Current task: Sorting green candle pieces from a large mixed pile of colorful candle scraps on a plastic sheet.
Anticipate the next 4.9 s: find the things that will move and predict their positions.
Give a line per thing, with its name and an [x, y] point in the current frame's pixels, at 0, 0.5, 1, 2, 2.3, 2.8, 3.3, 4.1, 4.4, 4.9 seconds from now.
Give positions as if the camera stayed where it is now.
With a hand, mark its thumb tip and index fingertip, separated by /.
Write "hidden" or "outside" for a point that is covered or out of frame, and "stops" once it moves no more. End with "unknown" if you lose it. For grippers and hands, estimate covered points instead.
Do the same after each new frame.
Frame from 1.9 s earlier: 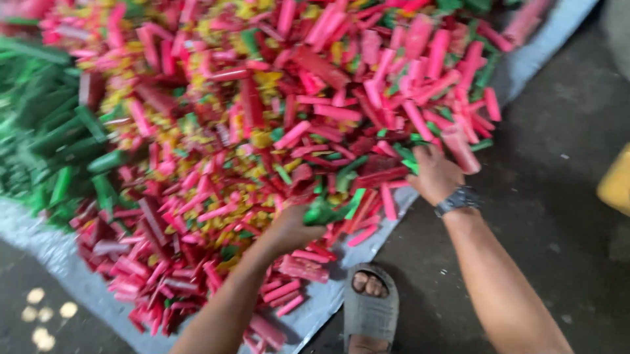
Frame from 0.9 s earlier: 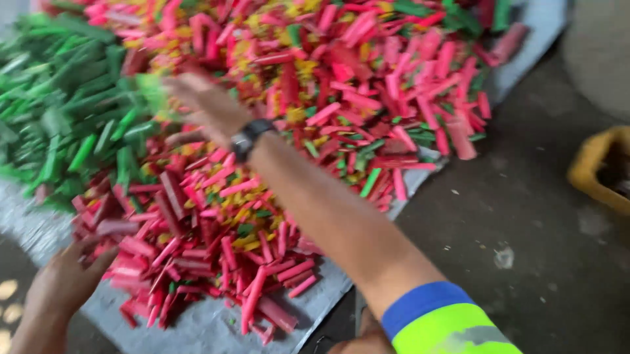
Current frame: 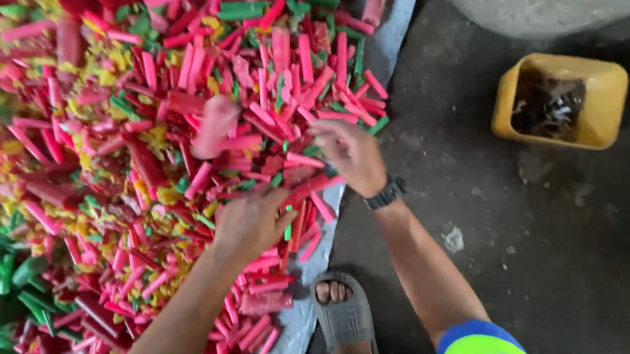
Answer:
thick pale pink candle: [215, 127] [173, 130] stops
bunch of green candle sticks: hidden [362, 134] [337, 135] [407, 79] [386, 33] [360, 34] [342, 54] [346, 94] [341, 90] [385, 57]
small bunch of green candle sticks: hidden hidden hidden [273, 156] [335, 132] [329, 131] [348, 151] [204, 193] [275, 187] [200, 175]
left hand: [289, 217]/[283, 198] [340, 123]/[340, 117] [286, 104]/[280, 81] [283, 156]/[285, 140] [326, 137]/[321, 132] [311, 134]/[307, 128] [328, 155]/[326, 139] [210, 195]/[230, 166] [261, 193]/[260, 183] [217, 182]/[216, 182]
right hand: [325, 144]/[314, 124] [381, 136]/[382, 128] [354, 138]/[350, 107] [399, 81]/[396, 69] [369, 46]/[375, 46] [356, 51]/[362, 47] [339, 76]/[348, 55] [349, 95]/[347, 80] [349, 82]/[346, 78] [372, 66]/[374, 45]

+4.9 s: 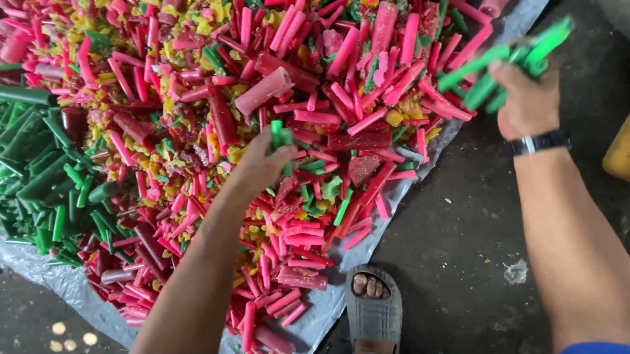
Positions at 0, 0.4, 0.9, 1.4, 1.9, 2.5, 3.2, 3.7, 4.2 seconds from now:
bunch of green candle sticks: [510, 64] [395, 157] [392, 162] [392, 140] [300, 158] [404, 116] [25, 144] hidden hidden
small bunch of green candle sticks: [282, 138] [321, 156] [312, 140] [330, 205] [44, 212] hidden hidden hidden hidden
light green flower-shaped wax piece: [331, 188] [331, 188] [331, 188] [331, 188] [331, 188] [274, 207] [207, 228] [20, 150] [20, 150]
bunch of short green candle pieces: hidden hidden hidden hidden hidden hidden hidden [286, 174] [336, 183]
left hand: [296, 148]/[294, 148] [308, 163]/[306, 159] [304, 154]/[301, 133] [330, 219]/[321, 213] [41, 211]/[19, 225] [329, 175]/[325, 165] [197, 229]/[194, 219] [229, 193]/[229, 184] [285, 177]/[283, 174]
right hand: [491, 70]/[503, 48] [399, 165]/[409, 154] [404, 171]/[406, 158] [389, 157]/[394, 135] [314, 161]/[305, 146] [387, 126]/[399, 106] [78, 99]/[96, 43] [288, 182]/[282, 160] [329, 160]/[327, 162]

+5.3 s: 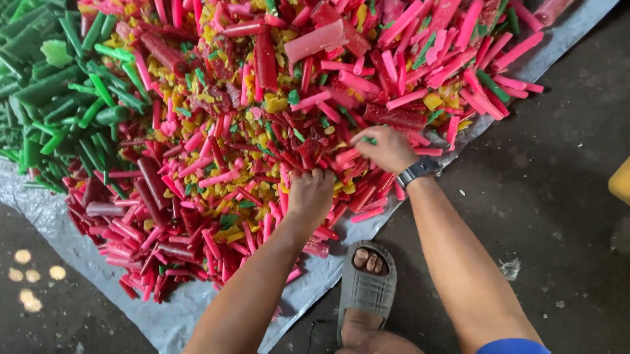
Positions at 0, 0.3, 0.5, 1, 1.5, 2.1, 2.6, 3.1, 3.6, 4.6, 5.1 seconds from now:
bunch of short green candle pieces: [368, 141] [367, 142] [373, 149] [388, 165] [359, 147] [390, 118] [346, 136] [366, 132] [404, 165] [410, 175] [112, 136]
small green wax fragments: hidden hidden [312, 182] hidden hidden [292, 148] [312, 190] [292, 192] hidden hidden hidden
left hand: [322, 188]/[325, 180] [316, 191]/[318, 191] [303, 194]/[296, 189] [319, 181]/[315, 168] [291, 180]/[288, 180] [284, 153]/[282, 139] [301, 197]/[306, 187] [275, 203]/[278, 192] [177, 195]/[174, 191] [221, 208]/[214, 205] [144, 202]/[127, 209]
right hand: [362, 146]/[358, 139] [362, 147]/[363, 141] [357, 147]/[366, 151] [358, 154]/[361, 151] [350, 151]/[360, 156] [375, 123]/[379, 121] [356, 138]/[360, 133] [367, 143]/[375, 132] [410, 151]/[398, 141] [429, 160]/[425, 156] [147, 157]/[178, 106]

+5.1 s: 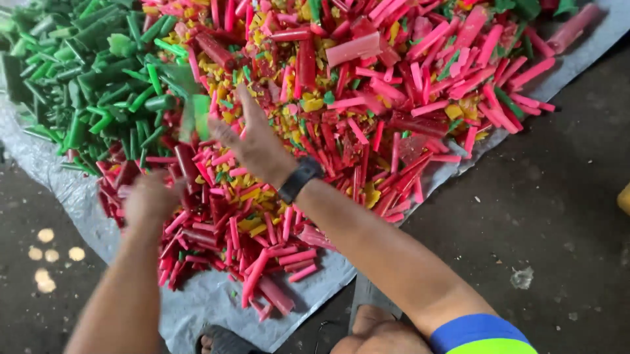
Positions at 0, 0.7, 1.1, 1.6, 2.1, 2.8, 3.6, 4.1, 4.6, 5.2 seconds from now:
small green wax bits: hidden hidden [417, 156] [411, 146] [376, 98] [345, 81] [295, 54] [258, 89] hidden hidden
bunch of thick green candle stubs: hidden hidden hidden hidden hidden hidden [426, 166] [581, 218] [539, 174] [423, 36]
left hand: [182, 180]/[163, 186] [420, 152]/[422, 147] [421, 161]/[407, 158] [427, 155]/[415, 152] [374, 98]/[369, 100] [354, 80]/[352, 81] [302, 64]/[294, 61] [267, 82]/[256, 77] [292, 62]/[291, 50] [175, 52]/[156, 52]
right hand: [224, 125]/[242, 92] [373, 208]/[374, 194] [447, 191]/[444, 184] [422, 176]/[417, 164] [403, 169]/[409, 164] [393, 169]/[394, 163] [427, 177]/[428, 168] [569, 229]/[578, 217] [537, 186]/[534, 180] [428, 45]/[438, 18]

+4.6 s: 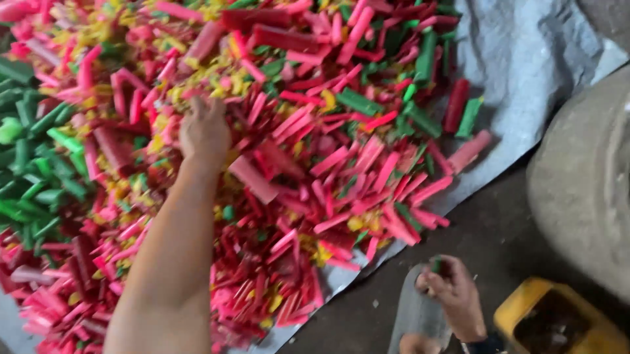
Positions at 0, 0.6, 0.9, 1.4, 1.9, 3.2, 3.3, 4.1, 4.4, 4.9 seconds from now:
bunch of thick green candle stubs: [435, 265] [356, 114] [372, 106] [433, 270] [516, 238] [484, 226] [484, 224] [482, 232] [475, 231] [493, 230]
bunch of dark green candle pieces: hidden hidden hidden hidden hidden [259, 102] [271, 84] [281, 52] [308, 62] [119, 93]
left hand: [222, 120]/[222, 108] [76, 109]/[53, 107] [229, 91]/[229, 85] [270, 93]/[255, 90] [147, 117]/[119, 104] [259, 109]/[249, 102] [266, 91]/[259, 86] [268, 63]/[263, 58] [290, 64]/[284, 60] [125, 104]/[112, 115]
right hand: [430, 278]/[432, 268] [361, 122]/[371, 101] [373, 128]/[381, 114] [428, 288]/[424, 276] [515, 251]/[495, 241] [484, 236]/[467, 238] [484, 236]/[467, 235] [483, 245]/[466, 236] [474, 240]/[458, 232] [493, 247]/[478, 239]

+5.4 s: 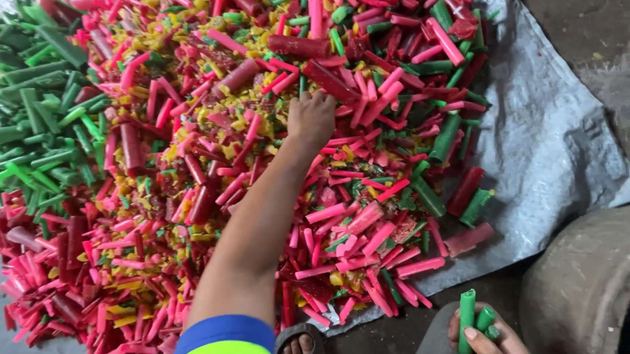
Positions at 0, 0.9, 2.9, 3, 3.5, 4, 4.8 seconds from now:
bunch of thick green candle stubs: [475, 320] [453, 289] hidden hidden hidden hidden hidden
left hand: [324, 109]/[323, 104] [310, 176]/[320, 153] [339, 345]/[340, 336] [327, 344]/[330, 336] [294, 301]/[282, 302] [300, 265]/[295, 259] [275, 317]/[276, 312]
right hand: [471, 334]/[459, 316] [457, 296]/[440, 282] [433, 289]/[428, 262] [432, 281]/[432, 253] [395, 307]/[390, 285] [354, 253]/[346, 234] [401, 287]/[396, 261]

